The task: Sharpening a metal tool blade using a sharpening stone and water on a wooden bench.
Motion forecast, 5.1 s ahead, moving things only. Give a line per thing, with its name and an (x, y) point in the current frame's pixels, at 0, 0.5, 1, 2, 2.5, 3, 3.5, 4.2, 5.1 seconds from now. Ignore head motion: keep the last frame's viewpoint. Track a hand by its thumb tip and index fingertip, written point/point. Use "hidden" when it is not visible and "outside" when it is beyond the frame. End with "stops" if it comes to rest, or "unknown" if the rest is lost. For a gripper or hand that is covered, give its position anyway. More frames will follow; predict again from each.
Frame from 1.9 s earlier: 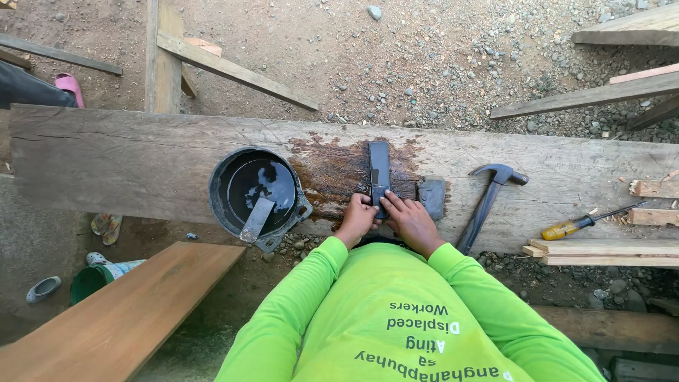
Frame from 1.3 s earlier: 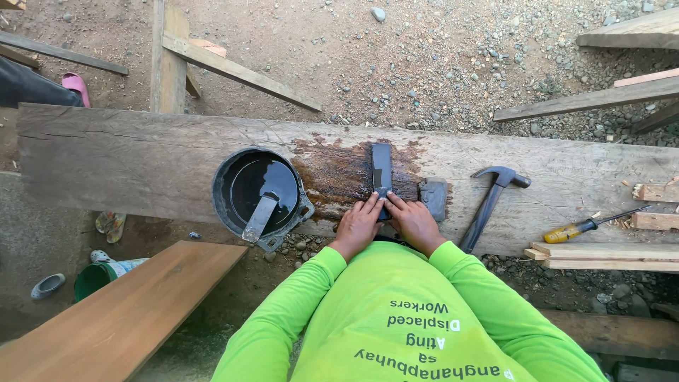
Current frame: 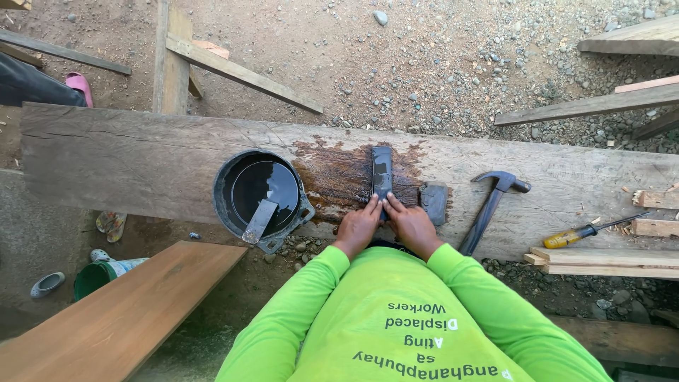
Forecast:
left hand: (379, 217)/(378, 202) (374, 213)/(377, 199) (375, 205)/(378, 195) (376, 211)/(378, 197) (374, 209)/(377, 197) (372, 209)/(377, 198) (375, 214)/(376, 200) (371, 205)/(375, 194) (374, 207)/(377, 194)

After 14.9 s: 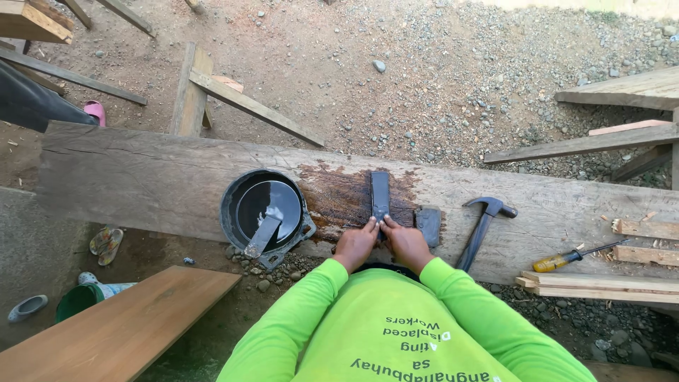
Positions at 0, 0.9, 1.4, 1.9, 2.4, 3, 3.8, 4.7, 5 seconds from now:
flat dark metal plane blade: (380, 222) (380, 216) (379, 211) (379, 208) (379, 208) (380, 221) (380, 219) (379, 205) (380, 204)
left hand: (370, 233)/(376, 222) (373, 231)/(375, 221) (369, 225)/(375, 216) (373, 222)/(374, 213) (372, 224)/(375, 214) (370, 232)/(376, 223) (372, 232)/(376, 222) (372, 220)/(374, 208) (374, 219)/(375, 209)
right hand: (387, 241)/(382, 225) (387, 235)/(383, 219) (387, 231)/(381, 214) (386, 225)/(381, 210) (387, 226)/(381, 211) (389, 240)/(382, 224) (387, 238)/(381, 222) (389, 223)/(381, 207) (387, 222)/(382, 205)

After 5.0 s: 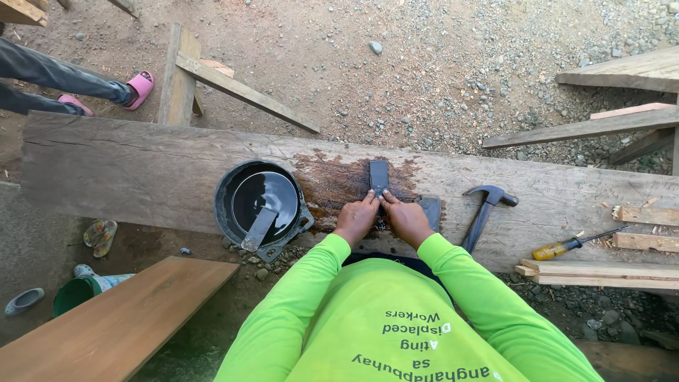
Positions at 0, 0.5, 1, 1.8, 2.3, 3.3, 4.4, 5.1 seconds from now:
flat dark metal plane blade: (379, 196) (379, 208) (378, 205) (379, 213) (380, 213) (378, 202) (377, 198) (379, 205)
left hand: (373, 211)/(373, 201) (373, 219)/(375, 214) (373, 220)/(373, 213) (371, 223)/(374, 217) (371, 224)/(375, 218) (369, 216)/(373, 211) (371, 211)/(372, 204) (371, 219)/(374, 212)
right hand: (386, 215)/(381, 197) (389, 226)/(383, 212) (386, 223)/(383, 210) (387, 230)/(382, 215) (389, 231)/(381, 215) (391, 219)/(381, 205) (390, 214)/(380, 200) (388, 221)/(383, 209)

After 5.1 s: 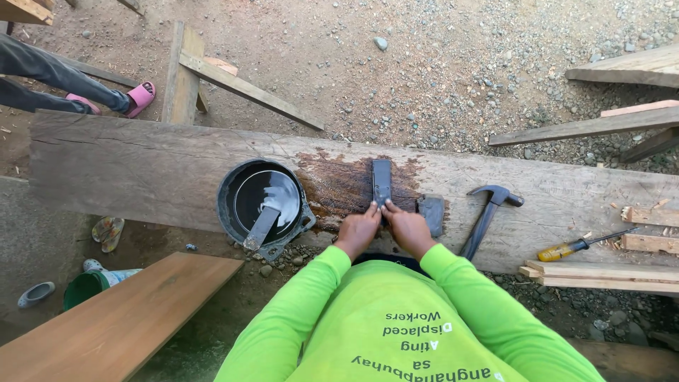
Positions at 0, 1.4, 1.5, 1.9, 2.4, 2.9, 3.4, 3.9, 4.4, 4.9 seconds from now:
right hand: (390, 222)/(384, 210) (389, 223)/(384, 210) (387, 213)/(383, 199) (389, 218)/(383, 206) (385, 214)/(381, 200) (387, 211)/(382, 196) (386, 211)/(381, 197) (391, 215)/(382, 201) (388, 227)/(383, 212) (388, 231)/(381, 217)

